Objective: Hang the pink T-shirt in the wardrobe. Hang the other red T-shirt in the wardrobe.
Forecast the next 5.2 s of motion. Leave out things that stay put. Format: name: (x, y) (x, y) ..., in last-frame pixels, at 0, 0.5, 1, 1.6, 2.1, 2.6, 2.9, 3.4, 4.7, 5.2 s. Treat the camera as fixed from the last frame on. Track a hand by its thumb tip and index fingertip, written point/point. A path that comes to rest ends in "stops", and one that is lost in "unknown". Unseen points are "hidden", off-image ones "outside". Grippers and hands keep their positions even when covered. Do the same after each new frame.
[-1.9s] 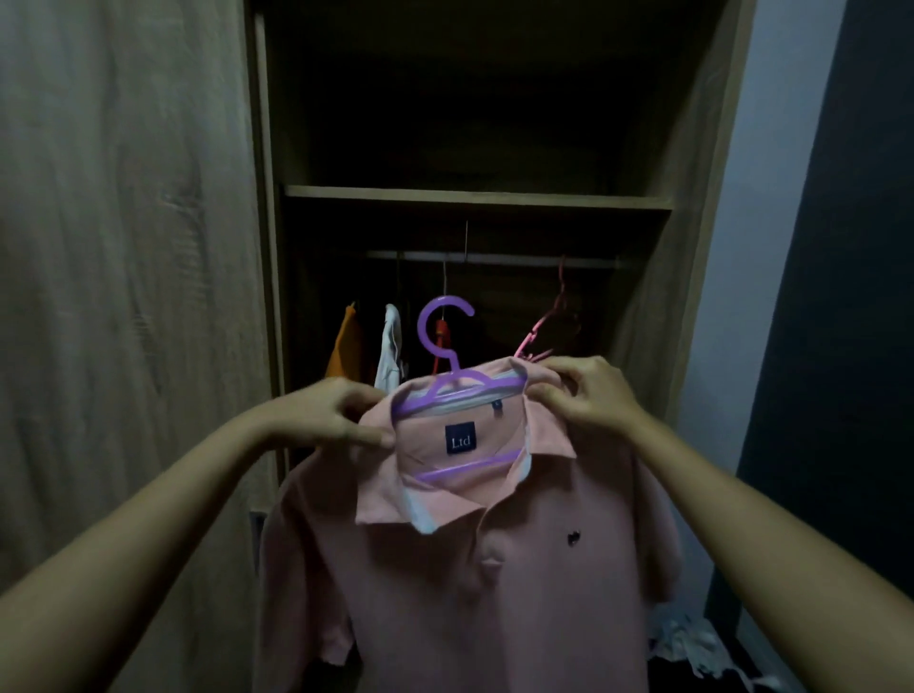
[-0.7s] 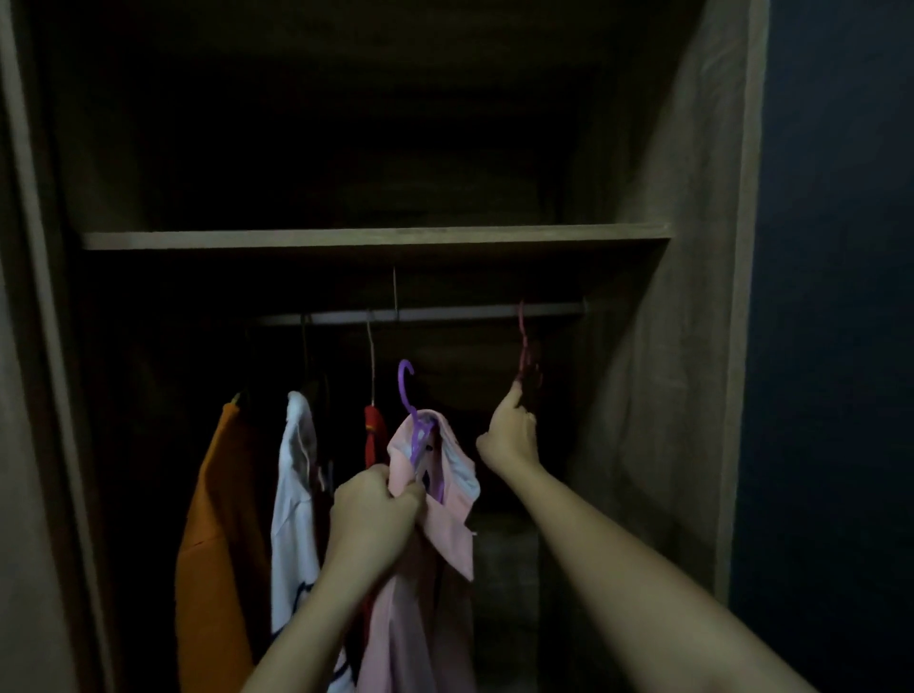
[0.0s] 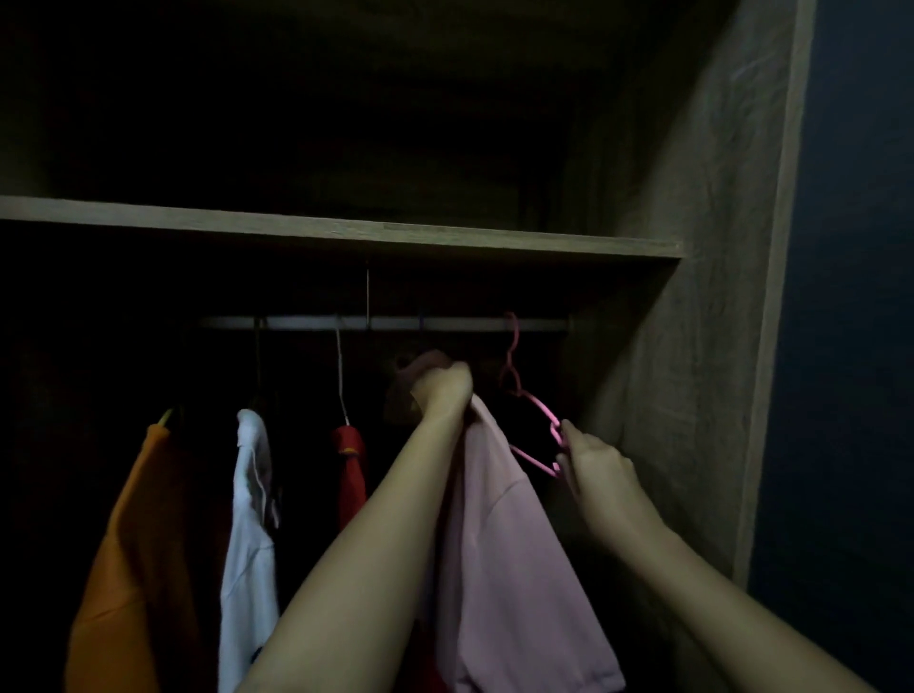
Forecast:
pink polo shirt: (507, 572) (484, 579) (460, 517) stops
pink plastic hanger: (526, 407) (526, 412) (541, 444) stops
left hand: (457, 369)/(453, 383) (460, 413)/(410, 409) outside unknown
right hand: (563, 453)/(561, 410) (540, 488)/(555, 436) outside unknown

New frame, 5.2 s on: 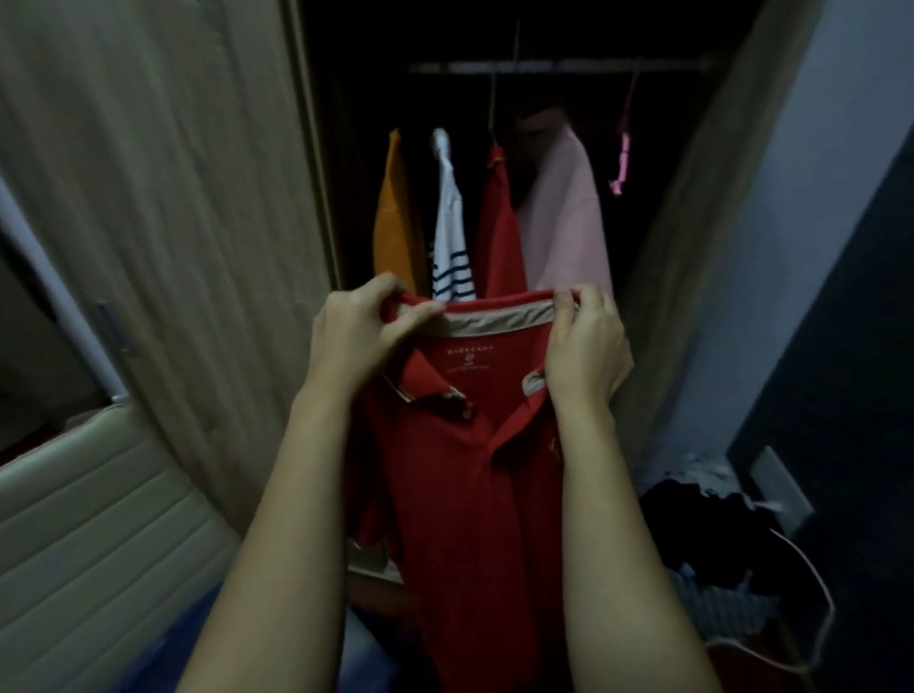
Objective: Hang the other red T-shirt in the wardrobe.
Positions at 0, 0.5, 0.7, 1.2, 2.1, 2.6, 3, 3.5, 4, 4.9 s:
pink plastic hanger: (624, 150) (624, 150) (624, 150) (624, 150) (630, 150) (640, 142) (557, 181) (441, 290) (437, 260) (478, 283)
red polo shirt with gold deer logo: (471, 493) (551, 502) (562, 488) (551, 398) (612, 296) (606, 310) (590, 368) (556, 421) (546, 407) (534, 380)
left hand: (432, 296)/(401, 305) (518, 293)/(495, 290) (496, 268)/(474, 284) (522, 222)/(516, 241) (647, 138)/(623, 143) (643, 128)/(635, 134) (513, 173)/(520, 178) (393, 293)/(411, 278) (393, 259)/(406, 253) (444, 277)/(452, 271)
right hand: (566, 284)/(569, 293) (632, 305)/(636, 306) (639, 321)/(620, 313) (673, 247)/(640, 244) (667, 230)/(642, 216) (658, 251)/(632, 226) (625, 272)/(605, 236) (593, 316)/(577, 273) (593, 263)/(570, 218) (497, 259)/(465, 214)

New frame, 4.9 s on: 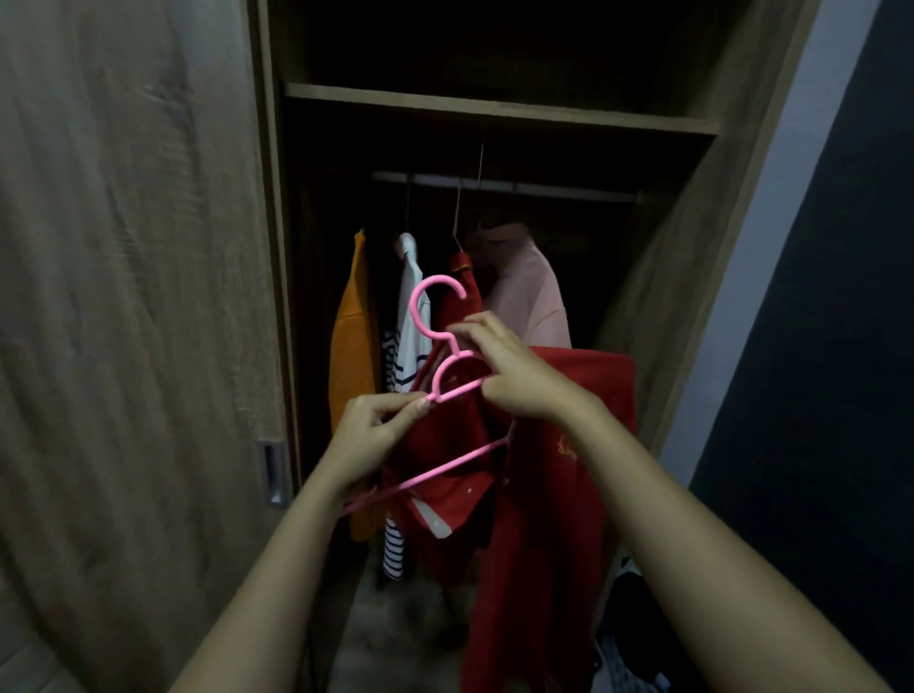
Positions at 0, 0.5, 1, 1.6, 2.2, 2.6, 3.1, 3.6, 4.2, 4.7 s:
pink plastic hanger: (464, 407) (469, 346) (560, 357) (525, 329) (502, 301) (442, 266) (483, 296) (486, 303) (576, 275) (662, 275)
red polo shirt with gold deer logo: (536, 522) (564, 510) (570, 517) (510, 506) (480, 483) (459, 465) (458, 480) (466, 481) (520, 485) (604, 519)
left hand: (427, 402)/(436, 395) (431, 370)/(416, 352) (405, 439)/(419, 430) (400, 327)/(398, 324) (403, 304)/(379, 313) (352, 288)/(346, 299) (393, 298)/(377, 299) (411, 311)/(390, 316) (488, 371)/(479, 335) (690, 441)/(649, 395)
right hand: (486, 382)/(447, 333) (494, 298)/(522, 304) (593, 320)/(602, 328) (556, 311)/(577, 323) (601, 284)/(585, 287) (645, 329)/(638, 324) (575, 307)/(570, 326) (570, 310)/(569, 303) (506, 266)/(510, 277) (621, 316)/(645, 294)

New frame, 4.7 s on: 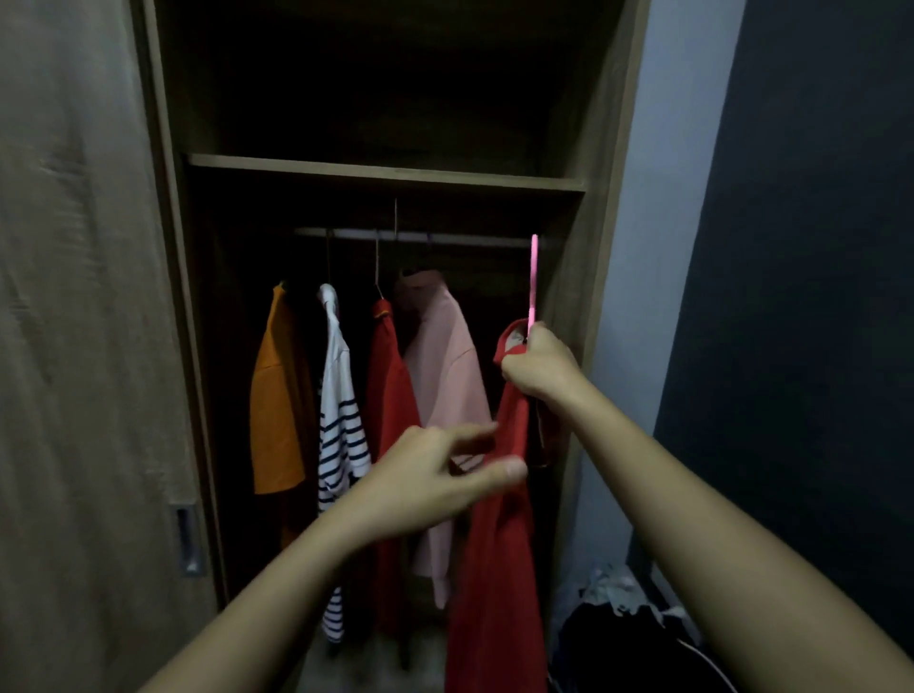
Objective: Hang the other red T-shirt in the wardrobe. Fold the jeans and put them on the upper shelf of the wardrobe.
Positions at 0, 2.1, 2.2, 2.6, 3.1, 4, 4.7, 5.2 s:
pink polo shirt: (447, 386) hidden (423, 344) (429, 414) stops
pink plastic hanger: (533, 317) hidden (454, 264) (465, 259) stops
red polo shirt with gold deer logo: (500, 550) hidden (461, 335) (500, 335) stops

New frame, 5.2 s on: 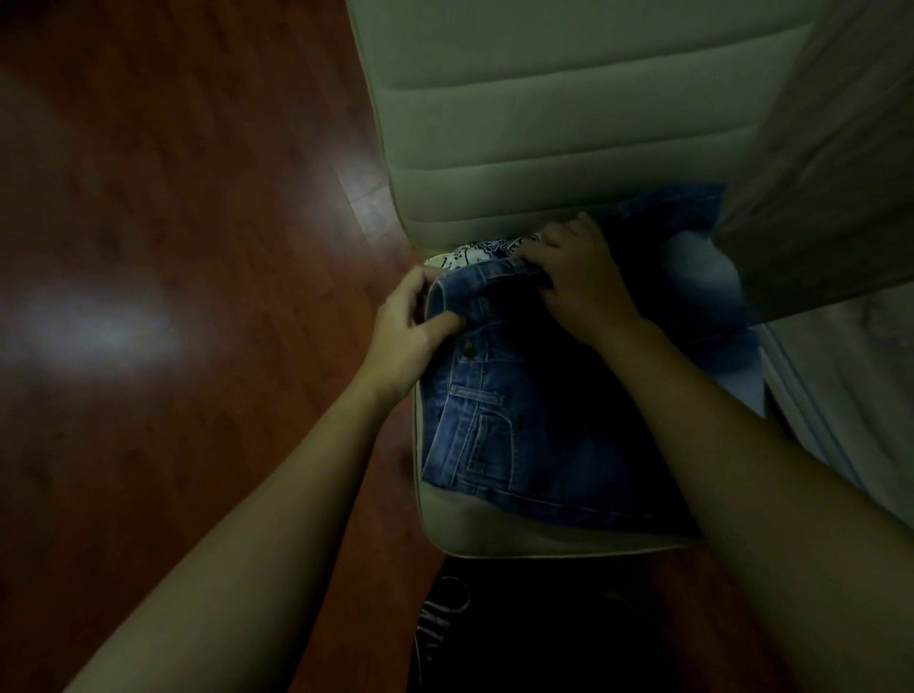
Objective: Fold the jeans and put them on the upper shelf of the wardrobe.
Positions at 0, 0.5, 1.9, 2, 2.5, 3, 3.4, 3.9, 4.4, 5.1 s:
left hand: (467, 318)/(460, 289) (475, 457)/(440, 419) unknown
right hand: (532, 274)/(525, 249) (552, 292)/(545, 276) unknown

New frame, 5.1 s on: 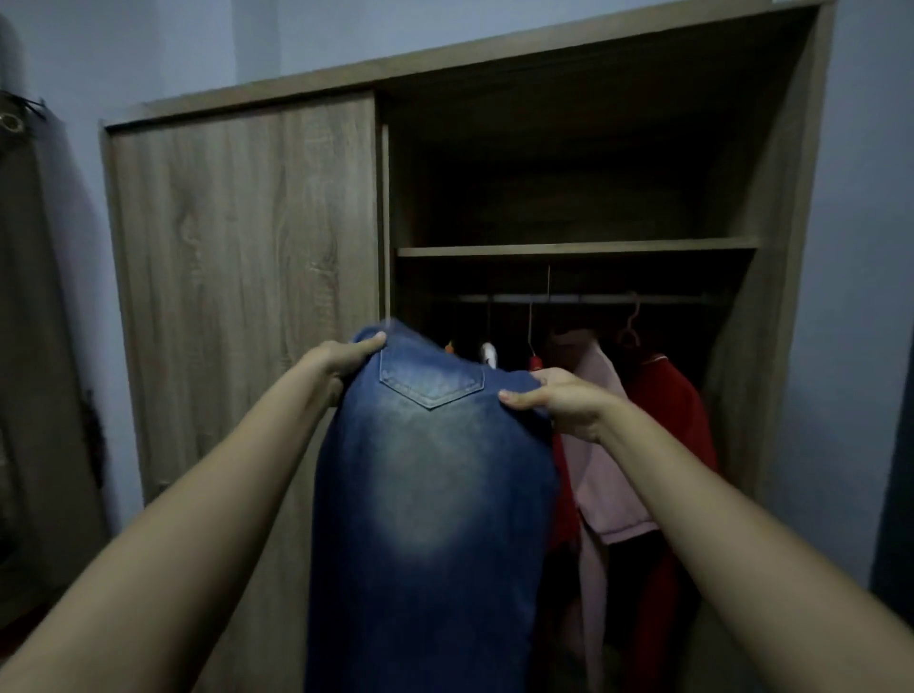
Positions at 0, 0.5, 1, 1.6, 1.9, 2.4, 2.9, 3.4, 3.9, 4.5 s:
blue jeans: (428, 514) (447, 499) (455, 459) (432, 453) (432, 445) (408, 456) (415, 458) (415, 487) (404, 460) (411, 442)
left hand: (389, 335)/(392, 365) (376, 345)/(374, 343) (394, 298)/(381, 259) (348, 256)/(337, 236) (354, 245)/(342, 220) (344, 262)/(342, 248) (319, 281)/(338, 281) (335, 314)/(329, 310) (311, 359)/(313, 254) (330, 332)/(291, 211)
right hand: (496, 398)/(492, 402) (500, 363)/(523, 305) (533, 272)/(569, 232) (564, 322)/(534, 343) (493, 362)/(503, 341) (497, 365)/(480, 356) (507, 291)/(485, 295) (514, 317)/(495, 331) (528, 299)/(544, 285) (537, 311)/(520, 264)

